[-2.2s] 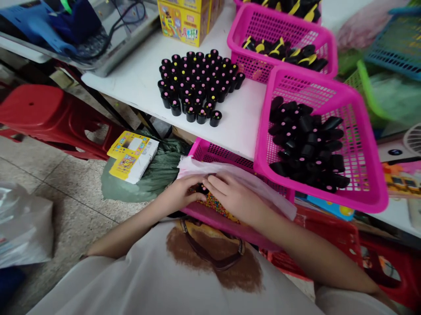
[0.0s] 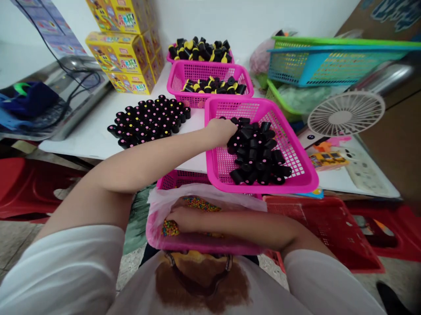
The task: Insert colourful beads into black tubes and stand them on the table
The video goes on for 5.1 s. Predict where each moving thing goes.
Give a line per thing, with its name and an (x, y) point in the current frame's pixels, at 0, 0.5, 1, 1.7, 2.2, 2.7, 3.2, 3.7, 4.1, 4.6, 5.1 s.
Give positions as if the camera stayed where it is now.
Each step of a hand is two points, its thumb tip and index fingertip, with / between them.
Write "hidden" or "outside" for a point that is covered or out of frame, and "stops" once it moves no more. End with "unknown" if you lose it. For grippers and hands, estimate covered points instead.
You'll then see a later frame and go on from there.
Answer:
black tube with pink tip: hidden (181, 189) (176, 222) (147, 176) (143, 153) hidden hidden hidden hidden hidden hidden
black tube with pink tip: hidden hidden hidden hidden hidden hidden hidden (171, 211) (184, 220) (182, 217) (163, 204)
left hand: (223, 145)/(230, 137) (186, 198)/(191, 189) (181, 228)/(184, 217) (155, 183)/(148, 166) (156, 159)/(144, 145) (177, 133)/(183, 127) (232, 148)/(244, 139) (171, 218)/(175, 204) (185, 227)/(189, 215) (183, 223)/(187, 212) (164, 209)/(165, 197)
right hand: (178, 226)/(170, 229) (182, 224)/(174, 226) (188, 215)/(173, 219) (207, 217)/(192, 221) (204, 217)/(196, 220) unknown

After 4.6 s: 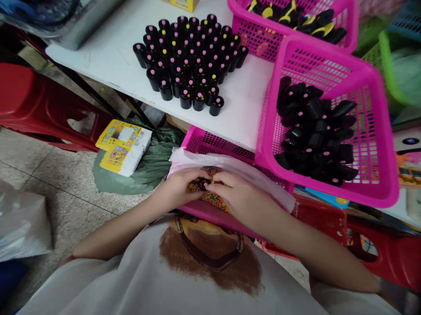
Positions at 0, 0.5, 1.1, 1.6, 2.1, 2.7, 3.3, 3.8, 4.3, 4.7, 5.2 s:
black tube with pink tip: (203, 184) (190, 165) (139, 68) hidden hidden hidden hidden hidden hidden hidden hidden
black tube with pink tip: hidden hidden hidden hidden (330, 53) (195, 185) (203, 186) (235, 115) (228, 89) stops
small pink scoop: hidden hidden hidden hidden hidden (214, 187) (224, 178) hidden hidden hidden hidden
left hand: (203, 190)/(211, 181) (191, 171)/(194, 159) (151, 67)/(112, 36) (280, 91)/(289, 84) (302, 80)/(314, 67) (197, 190)/(200, 188) (203, 192)/(206, 189) (237, 128)/(233, 115) (220, 98)/(222, 87) (290, 92)/(295, 79) (313, 95)/(323, 95)

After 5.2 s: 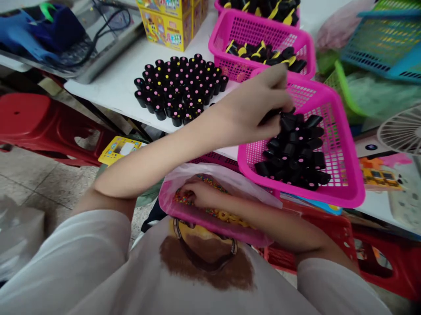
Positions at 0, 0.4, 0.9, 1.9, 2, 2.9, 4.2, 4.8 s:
black tube with pink tip: (271, 116) (182, 191) (190, 190) hidden hidden hidden (220, 101) (220, 101)
black tube with pink tip: hidden hidden hidden hidden hidden hidden (197, 148) (210, 136)
left hand: (269, 116)/(280, 116) (190, 197)/(186, 173) (196, 197)/(193, 174) unknown
right hand: (190, 198)/(181, 199) (205, 190)/(193, 189) (201, 185)/(184, 186) (194, 199)/(190, 202) (190, 200)/(187, 203) (191, 197)/(182, 197) (220, 202)/(200, 201) (196, 200)/(194, 202)

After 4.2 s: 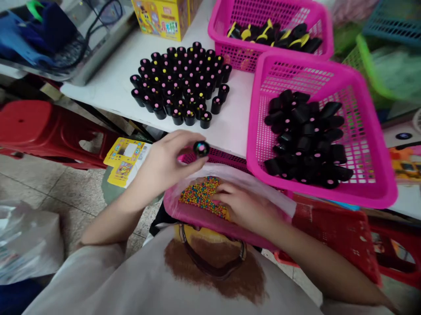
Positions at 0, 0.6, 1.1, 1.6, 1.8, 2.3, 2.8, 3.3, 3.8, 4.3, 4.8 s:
black tube with pink tip: (201, 149) (215, 134) (225, 123) stops
black tube with pink tip: hidden hidden hidden (202, 180) (182, 203) (192, 196) (185, 191) (179, 191) (172, 188) (184, 200) (195, 163)
small pink scoop: hidden hidden hidden hidden (200, 196) (201, 196) (203, 196) (200, 197) (197, 198) (195, 198) (211, 201)
left hand: (204, 159)/(207, 144) (241, 118)/(253, 81) (280, 115)/(289, 105) (200, 188)/(213, 176) (184, 205)/(190, 197) (194, 202)/(202, 189) (189, 197)/(193, 184) (183, 197)/(186, 184) (177, 195)/(178, 182) (187, 205)/(193, 192) (201, 170)/(202, 155)
right hand: (228, 203)/(207, 202) (203, 200)/(201, 203) unknown

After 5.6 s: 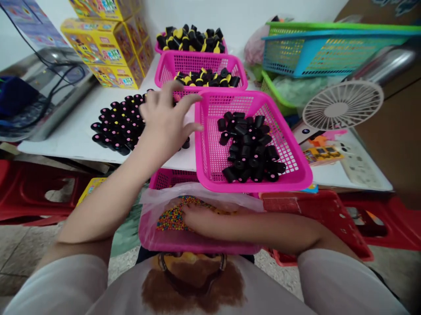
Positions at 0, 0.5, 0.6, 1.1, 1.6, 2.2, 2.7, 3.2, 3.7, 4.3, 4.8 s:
black tube with pink tip: hidden hidden (220, 135) (136, 219) (156, 230) (163, 221) (164, 217) (136, 201) (93, 139) hidden hidden
small pink scoop: hidden hidden hidden hidden (171, 223) hidden hidden (182, 217) (211, 215) (241, 214) (235, 211)
cluster of upright black tubes: (124, 123) (124, 123) (124, 123) (124, 123) (124, 123) (124, 123) (124, 123) (124, 123) (124, 123) (124, 123) (134, 122)
left hand: (201, 128)/(199, 101) (229, 135)/(232, 128) (218, 139)/(225, 131) (141, 226)/(142, 213) (159, 234)/(162, 224) (166, 226)/(168, 215) (168, 225)/(170, 208) (141, 206)/(139, 193) (102, 146)/(81, 124) (153, 168)/(137, 149) (182, 144)/(194, 144)

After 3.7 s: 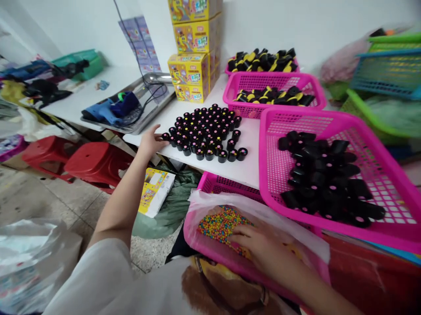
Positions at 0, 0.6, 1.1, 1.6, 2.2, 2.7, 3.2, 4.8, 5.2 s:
small pink scoop: (260, 237) (295, 251) (286, 245) (285, 244) (287, 243) (276, 237) (273, 237) (274, 237) hidden
left hand: (170, 144)/(161, 125) (209, 171)/(206, 151) (237, 155)/(248, 157) (236, 152)/(244, 148) (209, 158)/(180, 134) (214, 156)/(184, 128) (214, 153)/(185, 125) unknown
right hand: (252, 248)/(225, 244) (299, 251)/(289, 245) (292, 248)/(281, 239) (293, 248)/(280, 237) (294, 250)/(281, 238) (289, 244)/(271, 232) stops

